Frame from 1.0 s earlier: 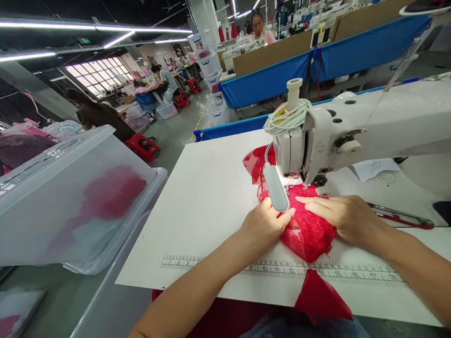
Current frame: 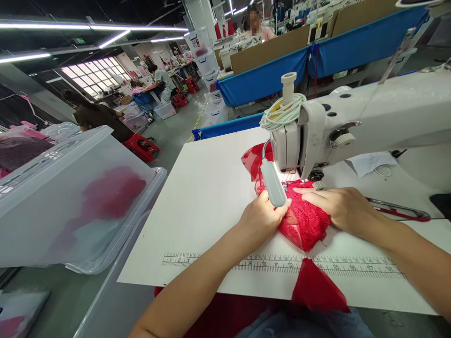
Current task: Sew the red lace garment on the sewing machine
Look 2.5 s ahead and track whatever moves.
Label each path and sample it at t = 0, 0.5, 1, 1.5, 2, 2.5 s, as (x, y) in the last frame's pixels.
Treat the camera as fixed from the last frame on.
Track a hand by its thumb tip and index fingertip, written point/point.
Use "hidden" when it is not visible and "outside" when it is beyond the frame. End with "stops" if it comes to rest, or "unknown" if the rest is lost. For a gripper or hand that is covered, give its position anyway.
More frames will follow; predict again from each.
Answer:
red lace garment: (303, 220) (305, 221) (305, 221) (304, 217) (305, 206) (304, 199)
left hand: (278, 209)/(283, 205) (275, 209)/(287, 205) (277, 210)/(289, 205) (279, 210)/(286, 202) (274, 202)/(275, 207) (278, 198)/(267, 199)
right hand: (317, 202)/(299, 200) (326, 199)/(313, 209) (327, 200)/(318, 210) (322, 209)/(307, 207) (318, 203)/(309, 207) (321, 189)/(317, 195)

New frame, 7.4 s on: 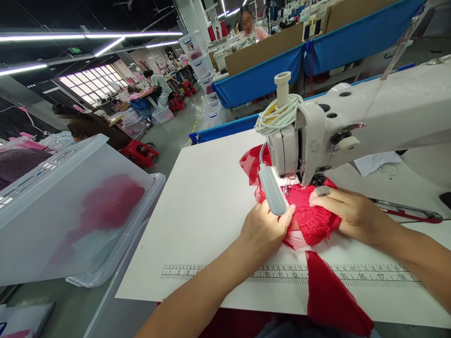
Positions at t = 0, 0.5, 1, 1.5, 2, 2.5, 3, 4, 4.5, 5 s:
red lace garment: (308, 220) (308, 218) (303, 217) (305, 213) (305, 218) (304, 213) (308, 223) (305, 218) (304, 215) (303, 212)
left hand: (278, 214)/(290, 206) (280, 216)/(289, 204) (274, 217)/(287, 223) (290, 212)/(289, 213) (278, 215)/(293, 219) (292, 213)/(291, 221) (291, 236)/(293, 226) (321, 251)/(292, 216) (314, 242)/(290, 205) (317, 257)/(290, 211)

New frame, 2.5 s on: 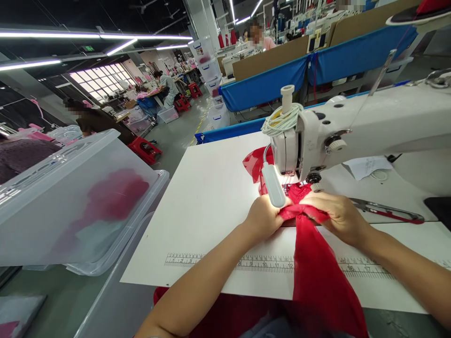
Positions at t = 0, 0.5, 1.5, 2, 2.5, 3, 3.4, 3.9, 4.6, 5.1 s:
red lace garment: (300, 210) (304, 220) (301, 215) (301, 213) (300, 210) (300, 210) (299, 210) (304, 213) (299, 212) (298, 212)
left hand: (290, 210)/(288, 218) (288, 232)/(290, 223) (314, 243)/(289, 214) (309, 236)/(288, 204) (311, 250)/(288, 210) (306, 242)/(288, 201) (279, 211)/(278, 218) (279, 201)/(295, 202) (280, 213)/(288, 217) (319, 256)/(293, 212)
right hand: (304, 208)/(301, 214) (314, 211)/(309, 219) (319, 211)/(312, 218) (323, 213)/(305, 209) (326, 209)/(308, 211) (322, 206)/(302, 204) (317, 206)/(299, 201) (307, 202)/(298, 209) (316, 206)/(304, 212) (318, 207)/(307, 215)

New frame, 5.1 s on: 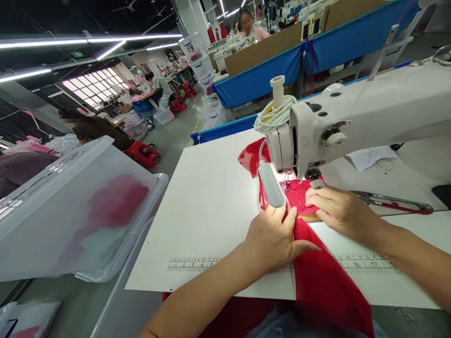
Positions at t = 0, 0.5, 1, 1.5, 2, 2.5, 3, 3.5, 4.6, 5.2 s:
red lace garment: (300, 208) (299, 207) (298, 207) (298, 207) (297, 210) (300, 214) (299, 215) (299, 216) (291, 225) (286, 224)
left hand: (323, 255)/(294, 208) (321, 250)/(292, 211) (318, 246)/(290, 203) (319, 244)/(289, 201) (315, 236)/(287, 197) (324, 247)/(292, 207) (320, 245)/(292, 204) (313, 234)/(290, 197) (275, 217)/(267, 225) (241, 186)/(245, 190)
right hand: (320, 203)/(309, 211) (321, 202)/(308, 208) (319, 197)/(306, 202) (319, 194)/(309, 203) (319, 193)/(305, 198) (311, 205)/(294, 203) (311, 204)/(296, 203) (309, 201)/(295, 201) (295, 227)/(276, 215) (295, 232)/(279, 223)

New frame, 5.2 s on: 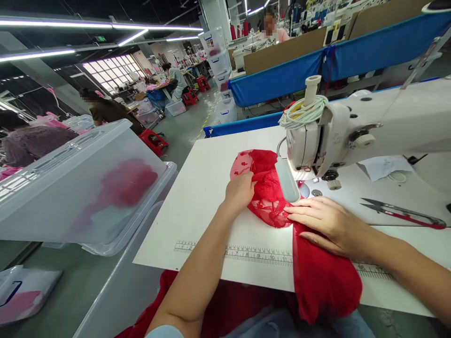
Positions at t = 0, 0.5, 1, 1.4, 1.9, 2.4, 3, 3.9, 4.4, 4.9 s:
red lace garment: (293, 222) (293, 220) (304, 232) (308, 228) (305, 229) (305, 228) (307, 220) (315, 244) (317, 251) (316, 239)
left hand: (252, 181)/(255, 185) (245, 175)/(250, 172) (304, 202)/(295, 205) (287, 181)/(281, 185) (282, 172)/(286, 182) (282, 172)/(286, 181) (252, 167)/(252, 165) (307, 250)/(306, 257) (292, 248)/(305, 246) (353, 286)/(348, 266)
right hand: (303, 229)/(287, 219) (303, 229)/(285, 220) (304, 212)/(306, 218) (314, 201)/(324, 215) (313, 203)/(320, 214) (317, 203)/(328, 214) (312, 200)/(312, 206) (335, 246)/(337, 234) (336, 254)/(331, 244) (340, 250)/(330, 227)

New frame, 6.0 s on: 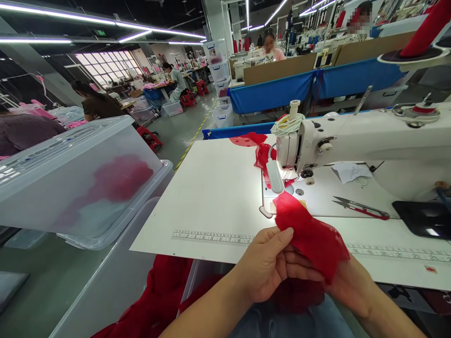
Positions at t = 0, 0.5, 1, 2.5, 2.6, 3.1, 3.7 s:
red lace garment: (303, 230) (303, 233) (296, 238) (295, 229) stops
left hand: (298, 228)/(311, 245) (310, 285)/(298, 311) (301, 206)/(289, 216) (271, 194)/(276, 198) (284, 202)/(285, 205) (283, 207)/(284, 198) (283, 204)/(284, 195)
right hand: (317, 222)/(298, 231) (319, 224)/(316, 226) (306, 224)/(304, 224) (301, 208)/(281, 199) (302, 207)/(282, 199) (304, 206)/(284, 197) (303, 203)/(285, 195)

